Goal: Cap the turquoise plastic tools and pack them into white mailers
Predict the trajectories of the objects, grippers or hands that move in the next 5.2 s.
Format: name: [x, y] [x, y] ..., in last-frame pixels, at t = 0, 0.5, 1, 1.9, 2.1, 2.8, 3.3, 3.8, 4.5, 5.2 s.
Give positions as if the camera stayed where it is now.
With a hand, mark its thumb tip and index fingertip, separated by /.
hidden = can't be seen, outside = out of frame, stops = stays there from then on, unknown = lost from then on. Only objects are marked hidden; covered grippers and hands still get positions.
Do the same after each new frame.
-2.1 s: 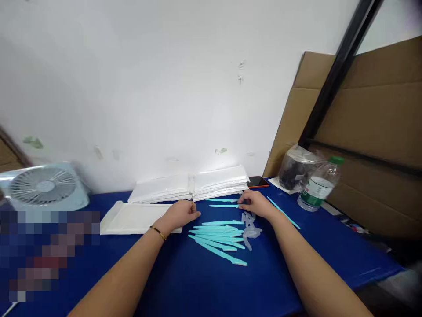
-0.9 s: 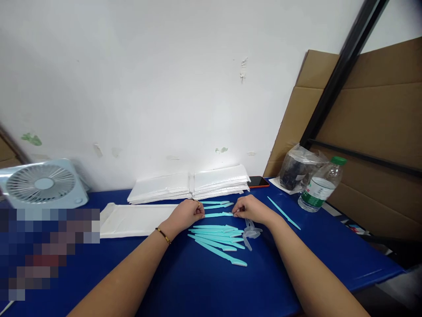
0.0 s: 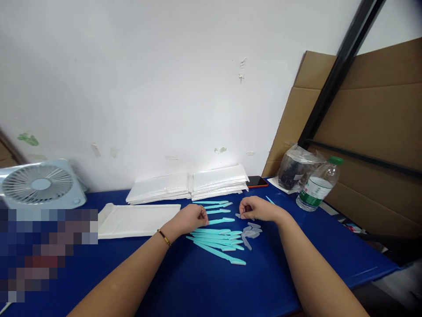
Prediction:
turquoise plastic tool: hidden [211, 231] [214, 231] [216, 209] [216, 209] hidden hidden hidden hidden hidden
turquoise plastic tool: hidden hidden hidden [218, 230] [218, 230] [218, 215] [217, 213] [216, 209] hidden hidden
turquoise plastic tool: hidden hidden hidden hidden hidden hidden hidden [216, 236] [219, 217] [217, 212]
clear plastic cap: hidden hidden [248, 214] [226, 208] [225, 207] hidden hidden hidden hidden hidden
clear plastic cap: hidden hidden hidden hidden hidden [236, 209] [229, 212] [225, 208] hidden hidden
left hand: [207, 223]/[206, 224] [208, 217]/[206, 219] [208, 233]/[207, 231] [204, 216]/[206, 219] [208, 214]/[211, 212] [200, 217]/[202, 220] [201, 215]/[202, 218] [205, 212]/[205, 215] [208, 215]/[206, 221] [208, 217]/[208, 216]
right hand: [243, 218]/[243, 216] [233, 218]/[233, 216] [250, 217]/[250, 213] [229, 212]/[224, 212] [230, 207]/[226, 205] [242, 210]/[238, 211] [235, 212]/[231, 214] [230, 210]/[226, 211] [239, 216]/[239, 215] [243, 217]/[241, 215]

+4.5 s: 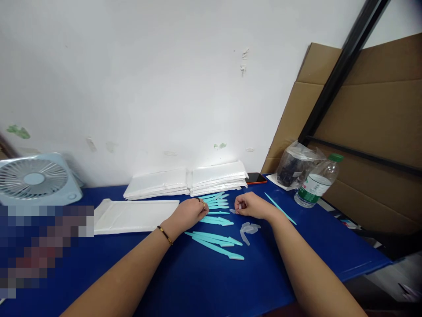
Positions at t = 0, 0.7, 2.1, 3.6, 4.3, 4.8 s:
left hand: [207, 211]/[205, 217] [207, 213]/[207, 212] [207, 212]/[206, 214] [210, 220]/[209, 222] [211, 222]/[207, 222] [215, 238]/[213, 230]
right hand: [238, 213]/[238, 212] [242, 213]/[240, 212] [227, 211]/[224, 212] [246, 215]/[244, 215] [240, 224]/[237, 220] [248, 234]/[241, 226]

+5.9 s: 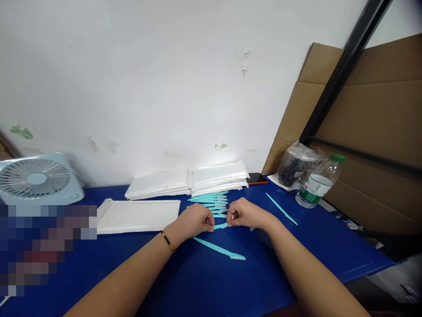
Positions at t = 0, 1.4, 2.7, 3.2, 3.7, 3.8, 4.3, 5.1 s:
bunch of turquoise plastic tools: hidden hidden [209, 213] [206, 211] [208, 218] [210, 220] [220, 226] [219, 229]
turquoise plastic tool: [220, 250] [224, 235] [211, 230] hidden hidden hidden hidden hidden
clear plastic cap: [253, 228] [244, 220] hidden hidden hidden hidden hidden hidden
left hand: [213, 231]/[213, 228] [221, 237]/[218, 235] unknown
right hand: [231, 226]/[228, 225] [246, 219]/[244, 219] [220, 226]/[217, 200] [206, 213]/[209, 194] [215, 235]/[212, 197] [217, 241]/[212, 200] [229, 242]/[217, 215] [229, 202]/[226, 190]

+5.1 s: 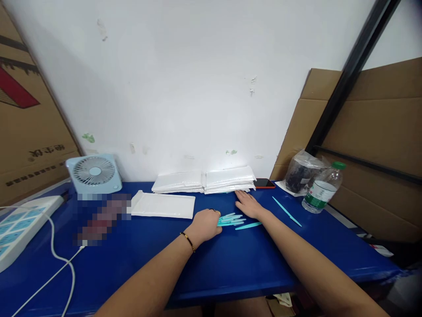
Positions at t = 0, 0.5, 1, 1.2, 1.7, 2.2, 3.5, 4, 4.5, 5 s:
white bubble mailer: [163, 205] [163, 205] [163, 205] [163, 205] [163, 205] [163, 205] [163, 205] [158, 205] [206, 244] [211, 271]
bunch of turquoise plastic tools: [228, 220] [227, 220] [233, 218] [234, 223] [234, 221] [232, 198] [238, 236] [240, 201] [244, 199] [259, 203]
left hand: [219, 227]/[217, 223] [219, 227]/[218, 222] [226, 227]/[228, 217] [230, 237]/[232, 212] [228, 231]/[227, 225] [238, 203]/[233, 189] [232, 220]/[232, 220] [205, 213]/[200, 189] [197, 283]/[197, 257] [200, 310]/[229, 249]
right hand: [237, 200]/[235, 191] [238, 204]/[237, 206] [254, 222]/[251, 217] [254, 226]/[251, 210] [249, 226]/[245, 210] [221, 184]/[223, 176] [228, 239]/[223, 241] [230, 206]/[232, 208] [235, 202]/[235, 203] [255, 215]/[256, 215]

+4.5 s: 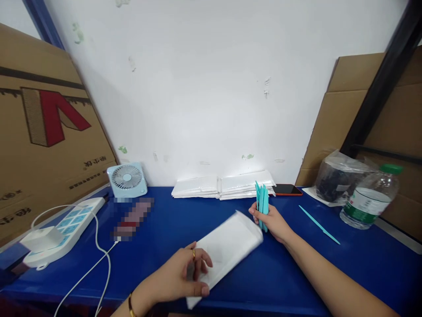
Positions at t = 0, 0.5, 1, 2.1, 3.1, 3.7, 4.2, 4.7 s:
white bubble mailer: [223, 252] [228, 280] [225, 228] [219, 219] [220, 213] [201, 211] [218, 209] [238, 209]
bunch of turquoise plastic tools: [262, 206] [279, 212] [273, 220] [259, 216] [240, 213] hidden hidden hidden
left hand: [211, 290]/[212, 264] outside/[245, 260] [226, 245]/[232, 219] [220, 230]/[222, 211] [224, 224]/[223, 203] [203, 207]/[214, 191] [217, 204]/[221, 197] [227, 233]/[233, 223]
right hand: [251, 209]/[252, 211] [274, 225]/[276, 225] [276, 229]/[278, 231] [278, 209]/[274, 211] [242, 203]/[231, 198] [220, 189]/[203, 177] [219, 168]/[215, 160] [238, 172]/[243, 174]

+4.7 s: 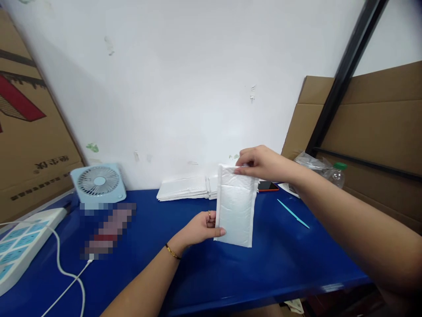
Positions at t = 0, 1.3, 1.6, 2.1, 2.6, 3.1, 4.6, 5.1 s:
white bubble mailer: [236, 207] [234, 176] stops
white bubble mailer: [183, 187] [180, 185] [188, 182] [197, 187] [201, 182] [176, 207] [177, 203] [166, 195]
bunch of turquoise plastic tools: hidden hidden hidden hidden [226, 210] [232, 218] stops
left hand: [226, 232]/[229, 221] [186, 195]/[191, 195] [182, 192]/[186, 190] [196, 176]/[188, 167] [208, 171]/[201, 163] [183, 198]/[174, 189] [157, 199]/[161, 192] [160, 198]/[163, 189]
right hand: [236, 172]/[239, 173] [199, 182]/[199, 182] [207, 172]/[206, 173] [228, 194]/[221, 194] [224, 195]/[221, 202] [241, 199]/[245, 209] [246, 208]/[247, 208] [249, 222]/[249, 221]

